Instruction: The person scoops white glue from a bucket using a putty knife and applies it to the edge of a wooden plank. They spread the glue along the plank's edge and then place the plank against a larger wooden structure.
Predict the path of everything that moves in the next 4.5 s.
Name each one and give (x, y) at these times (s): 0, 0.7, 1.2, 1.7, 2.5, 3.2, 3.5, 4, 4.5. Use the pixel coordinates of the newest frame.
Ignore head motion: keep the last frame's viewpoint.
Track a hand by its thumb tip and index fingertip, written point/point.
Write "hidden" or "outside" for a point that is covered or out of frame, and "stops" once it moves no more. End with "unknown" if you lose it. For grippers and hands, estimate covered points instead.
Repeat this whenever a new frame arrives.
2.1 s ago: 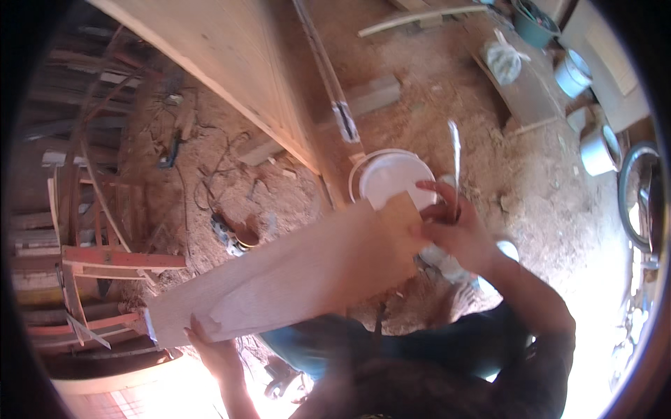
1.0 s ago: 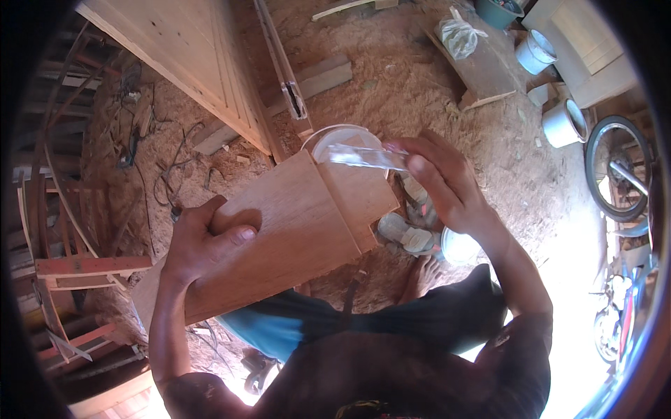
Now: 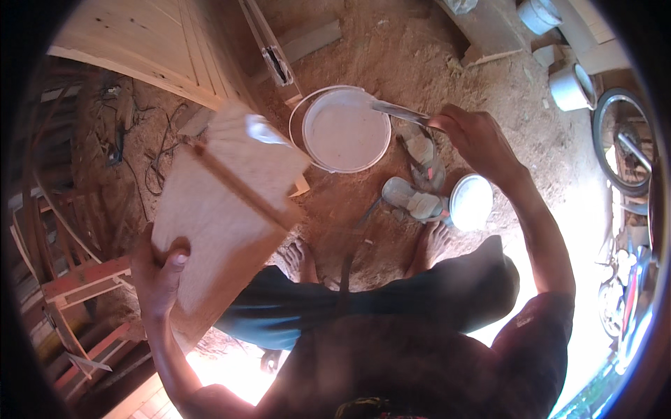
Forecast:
wooden plank with tenon ends: (215, 230) (183, 254) (205, 235) (210, 242) (198, 243) (192, 242) (198, 244) (195, 245) (188, 247)
metal putty knife: (401, 112) (337, 138) (366, 121) (265, 154) (224, 169) (231, 221) (202, 155) (258, 203) (226, 218)
left hand: (184, 248)/(167, 223) (153, 260)/(152, 235) (166, 246)/(168, 238) (190, 250)/(178, 238) (177, 253)/(170, 245) (170, 257)/(164, 252) (181, 261)/(171, 251) (178, 259)/(169, 254) (164, 259)/(164, 256)
right hand: (437, 121)/(437, 120) (356, 143)/(353, 139) (394, 128)/(388, 125) (348, 146)/(299, 140) (312, 196)/(266, 179) (313, 234)/(268, 217) (278, 124)/(233, 129) (344, 189)/(305, 180) (309, 231)/(273, 207)

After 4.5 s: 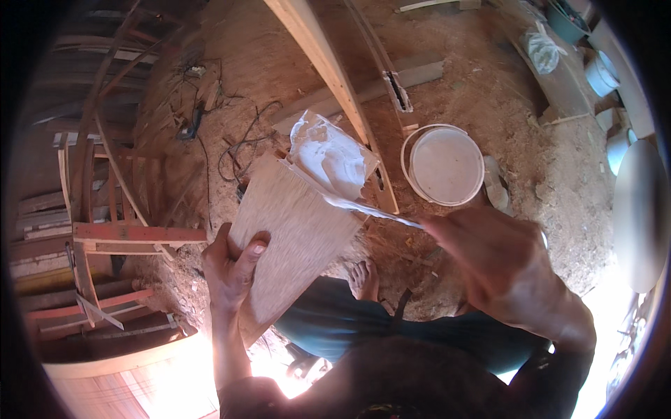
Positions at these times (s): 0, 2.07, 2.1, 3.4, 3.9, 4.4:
wooden plank with tenon ends: (285, 236) (287, 238) (286, 237) (309, 233) (310, 236) (236, 224)
metal putty knife: (377, 214) (367, 180) (362, 184) (429, 161) (461, 219) (493, 136)
left hand: (262, 240)/(249, 239) (256, 235)/(252, 224) (256, 234)/(252, 225) (296, 241)/(271, 235) (328, 276)/(272, 220) (252, 267)/(201, 242)
right hand: (452, 240)/(433, 213) (408, 212)/(393, 185) (401, 215)/(386, 189) (510, 190)/(486, 166) (527, 230)/(513, 210) (522, 175)/(508, 161)

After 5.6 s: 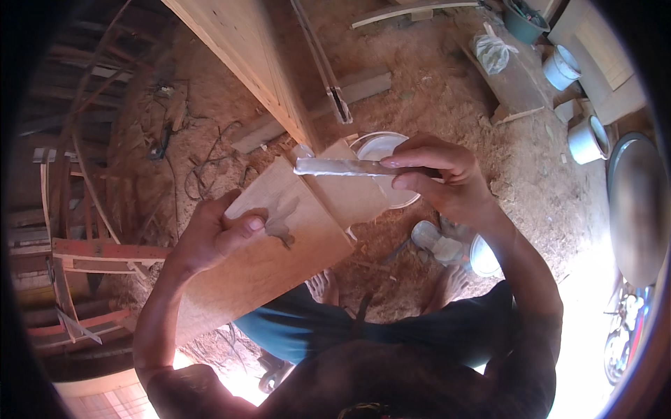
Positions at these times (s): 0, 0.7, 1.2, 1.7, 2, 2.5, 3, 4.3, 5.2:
wooden plank with tenon ends: (273, 243) (282, 241) (267, 239) (240, 249) (240, 251) (269, 237) (271, 240) (267, 238) (270, 250)
metal putty knife: (351, 168) (387, 179) (426, 140) (381, 176) (372, 183) (406, 147) (355, 156) (344, 166) (348, 156)
left hand: (264, 220)/(256, 209) (272, 229)/(259, 209) (251, 224)/(243, 206) (222, 231)/(219, 216) (219, 232)/(214, 214) (245, 222)/(242, 214) (265, 224)/(253, 214) (263, 228)/(247, 210) (267, 242)/(252, 215)
right hand: (402, 182)/(388, 161) (451, 171)/(432, 161) (468, 157)/(458, 144) (397, 181)/(395, 181) (384, 188)/(383, 186) (439, 158)/(430, 157) (421, 165)/(395, 146) (409, 169)/(383, 151) (425, 132)/(393, 130)

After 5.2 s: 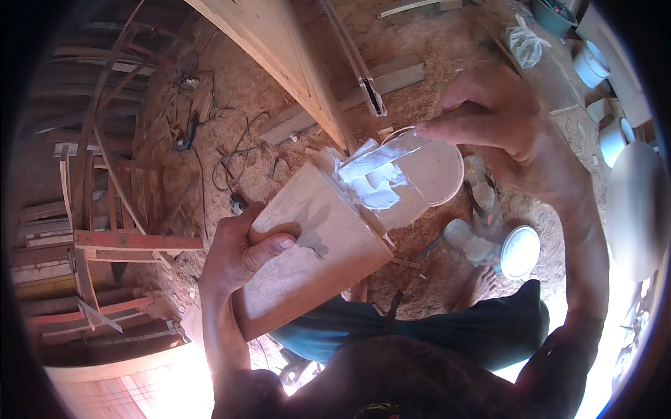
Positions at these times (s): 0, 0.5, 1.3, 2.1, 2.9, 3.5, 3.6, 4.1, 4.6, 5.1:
wooden plank with tenon ends: (299, 249) (297, 248) (293, 235) (307, 242) (308, 248) (307, 243) (309, 247) (317, 263) (325, 262) (319, 245)
metal putty knife: (383, 154) (396, 192) (381, 220) (447, 171) (427, 189) (451, 205) (438, 210) (385, 142) (410, 118) (453, 208)
left hand: (295, 242)/(280, 213) (291, 236)/(274, 211) (282, 222)/(267, 204) (301, 231)/(285, 211) (307, 236)/(285, 216) (300, 233)/(282, 211) (301, 239)/(286, 213) (315, 254)/(291, 234) (316, 252)/(294, 223) (305, 235)/(289, 205)
right hand: (464, 129)/(431, 127) (475, 191)/(443, 176) (435, 266)/(416, 238) (494, 181)/(478, 164) (502, 190)/(468, 180) (516, 198)/(491, 194) (507, 184)/(482, 186) (486, 124)/(438, 120) (502, 125)/(462, 109) (511, 234)/(499, 217)

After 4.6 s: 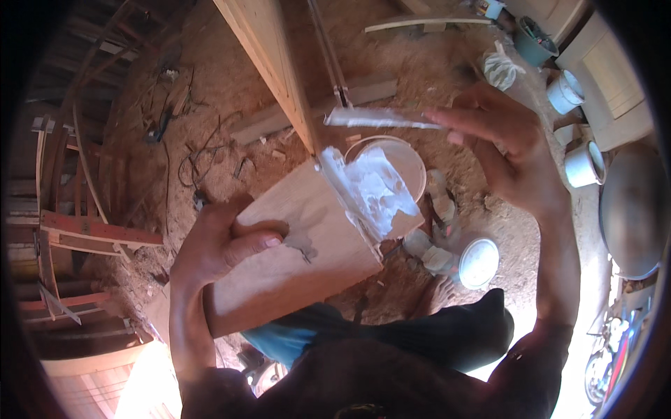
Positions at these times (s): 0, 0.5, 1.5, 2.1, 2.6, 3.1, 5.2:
wooden plank with tenon ends: (288, 253) (283, 238) (302, 272) (301, 269) (300, 255) (191, 202) hidden
metal putty knife: (383, 119) (421, 204) (447, 188) (395, 183) (463, 169) (492, 162) (535, 276)
round white bucket lid: (478, 263) (478, 263) (478, 263) (478, 263) (478, 263) (478, 263) (502, 259)
left hand: (281, 242)/(260, 214) (271, 224)/(256, 197) (307, 312)/(312, 252) (308, 304)/(314, 246) (310, 291)/(314, 237) (165, 235)/(138, 198) unknown
right hand: (467, 133)/(431, 114) (472, 233)/(460, 214) (491, 197)/(481, 183) (444, 191)/(429, 177) (490, 198)/(477, 185) (500, 191)/(497, 174) (520, 273)/(516, 279)

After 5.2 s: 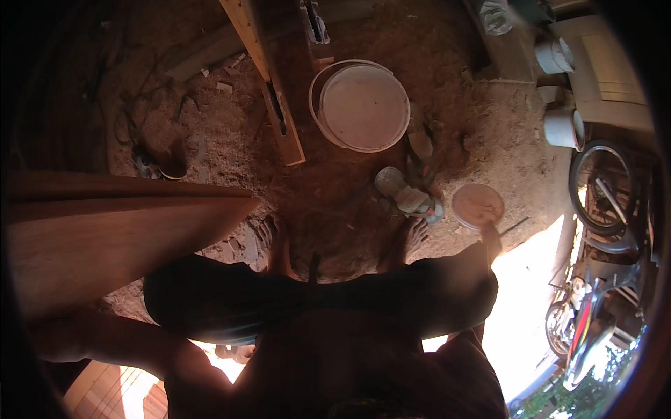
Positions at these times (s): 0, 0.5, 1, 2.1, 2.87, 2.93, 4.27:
wooden plank with tenon ends: hidden hidden (110, 216) (85, 177) (121, 19) outside (475, 82)
metal putty knife: (511, 228) (478, 203) (401, 155) (368, 104) (135, 396) hidden hidden
round white bucket lid: (477, 205) (397, 116) (357, 106) (360, 123) (360, 123) (360, 123) hidden
right hand: (494, 221)/(489, 226) (436, 128)/(432, 126) (394, 112)/(399, 115) (392, 125)/(394, 107) (275, 89)/(255, 102) (287, 82)/(259, 105) (592, 94)/(569, 44)

